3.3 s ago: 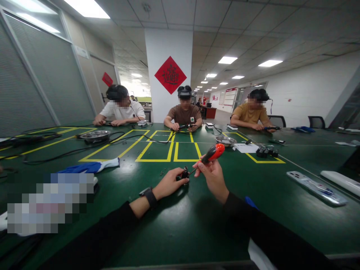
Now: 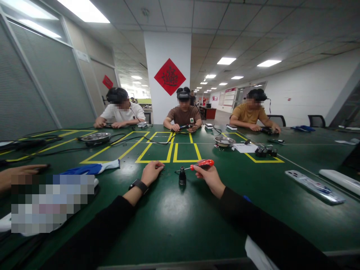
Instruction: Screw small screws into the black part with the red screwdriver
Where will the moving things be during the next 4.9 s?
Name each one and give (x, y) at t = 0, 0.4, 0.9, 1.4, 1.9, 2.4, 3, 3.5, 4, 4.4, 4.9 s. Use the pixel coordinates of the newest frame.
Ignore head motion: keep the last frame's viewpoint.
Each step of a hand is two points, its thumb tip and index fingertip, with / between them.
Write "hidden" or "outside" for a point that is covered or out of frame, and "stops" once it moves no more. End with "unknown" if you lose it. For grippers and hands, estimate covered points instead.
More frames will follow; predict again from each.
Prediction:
red and black screwdriver: (200, 165) (191, 169) (192, 166) (195, 165) (193, 181) (190, 184) (190, 184) (190, 184) (190, 184) (190, 184) (195, 183)
small screw: hidden hidden (166, 164) (168, 163) (174, 166) (184, 172) (185, 170) hidden hidden hidden hidden
left hand: (162, 167)/(164, 167) (164, 166)/(165, 168) (163, 163)/(166, 166) (167, 164)/(166, 165) (169, 161)/(173, 165) (183, 176)/(184, 181) (181, 170)/(184, 173) (185, 183)/(187, 165) (187, 183)/(188, 169) (187, 183)/(188, 171) (188, 182)/(187, 175)
right hand: (195, 166)/(197, 164) (192, 171)/(191, 166) (194, 169)/(194, 163) (196, 167)/(196, 161) (190, 189)/(188, 181) (187, 176)/(184, 175) (188, 174)/(186, 174) (186, 178)/(186, 178) (186, 180)/(187, 180) (198, 176)/(189, 175) (195, 178)/(192, 178)

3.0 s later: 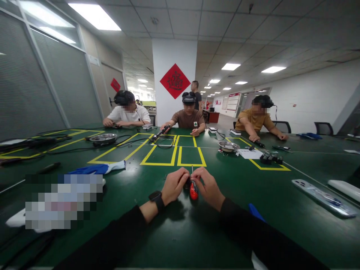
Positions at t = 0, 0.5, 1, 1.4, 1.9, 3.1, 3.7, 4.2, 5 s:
red and black screwdriver: (193, 189) (193, 189) (193, 189) (193, 189) (200, 189) (224, 158) (214, 165) (213, 164) (210, 164)
left hand: (186, 175)/(188, 178) (189, 188)/(192, 170) (192, 189)/(193, 174) (192, 188)/(192, 176) (192, 187)/(191, 180) (194, 186)/(195, 176) (194, 185)/(193, 179) stops
right hand: (193, 179)/(192, 180) (191, 183)/(190, 183) (190, 185)/(191, 186) (202, 182)/(193, 180) (199, 183)/(196, 183) (214, 163)/(213, 160) (204, 171)/(202, 168) (205, 170)/(203, 166) (199, 172)/(201, 163)

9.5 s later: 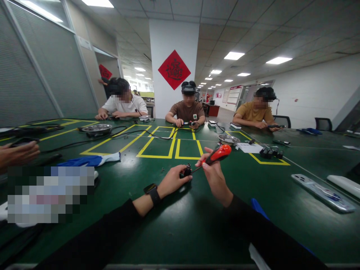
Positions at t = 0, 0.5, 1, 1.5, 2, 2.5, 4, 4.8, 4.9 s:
red and black screwdriver: (214, 156) (213, 157) (213, 157) (232, 156) (223, 159) (219, 156) (217, 158) (221, 160) (222, 159)
small black part: (186, 172) (186, 173) (186, 172) (187, 171) (163, 148) (134, 148) hidden hidden hidden
small black part: hidden hidden hidden hidden hidden hidden (139, 147) (189, 165) (191, 168)
left hand: (192, 177)/(191, 173) (192, 179)/(191, 173) (192, 177)/(192, 173) (190, 179)/(189, 162) (167, 151)/(166, 154) (132, 150)/(133, 147) (139, 145)/(140, 146) (193, 169)/(193, 165) (198, 175)/(197, 171)
right hand: (205, 162)/(205, 153) (201, 165)/(200, 160) (202, 164)/(201, 159) (224, 157)/(219, 155) (217, 159)/(213, 159) (211, 159)/(207, 160) (213, 158)/(209, 160) (216, 158)/(213, 161) (218, 158)/(215, 160)

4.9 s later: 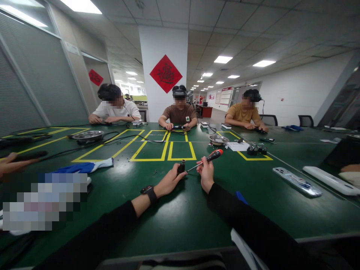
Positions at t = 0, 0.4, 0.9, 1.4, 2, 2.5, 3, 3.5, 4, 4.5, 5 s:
red and black screwdriver: (209, 158) (199, 164) (203, 160) (191, 161) (187, 163) (192, 160) (193, 159) (190, 175) (183, 176) stops
small black part: (181, 168) (178, 174) (181, 176) stops
small screw: hidden hidden hidden hidden (164, 172) (163, 170) (166, 164) (170, 162) (175, 160) (180, 170) (181, 170)
left hand: (187, 173)/(187, 171) (186, 180)/(183, 167) (159, 162)/(156, 166) (163, 170)/(158, 172) (165, 169)/(161, 172) (164, 167)/(162, 170) (165, 164)/(164, 168) (166, 158)/(169, 160) (173, 159)/(178, 161) (179, 172)/(180, 178) (179, 170)/(179, 178)
right hand: (205, 157)/(203, 159) (193, 162)/(195, 160) (200, 158)/(201, 160) (194, 160)/(195, 161) (193, 161)/(193, 162) (196, 160)/(195, 161) (198, 159)/(198, 159) (191, 180)/(188, 176) (190, 167)/(188, 163) (183, 172)/(180, 172) (184, 171)/(182, 172)

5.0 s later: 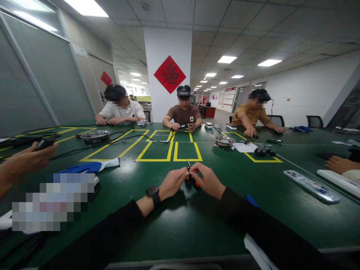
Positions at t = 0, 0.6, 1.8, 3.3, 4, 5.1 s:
red and black screwdriver: (195, 181) (195, 181) (195, 181) (195, 181) (196, 173) (214, 158)
small black part: (189, 181) (185, 174) stops
left hand: (187, 172)/(187, 180) (190, 181)/(190, 168) (191, 182)/(186, 176) (191, 181)/(187, 176) (190, 176)/(189, 173) (189, 180)/(189, 171)
right hand: (193, 174)/(191, 174) (193, 175)/(193, 175) (190, 180)/(192, 179) (191, 179)/(191, 179) (194, 178)/(198, 174) (218, 154)/(216, 157)

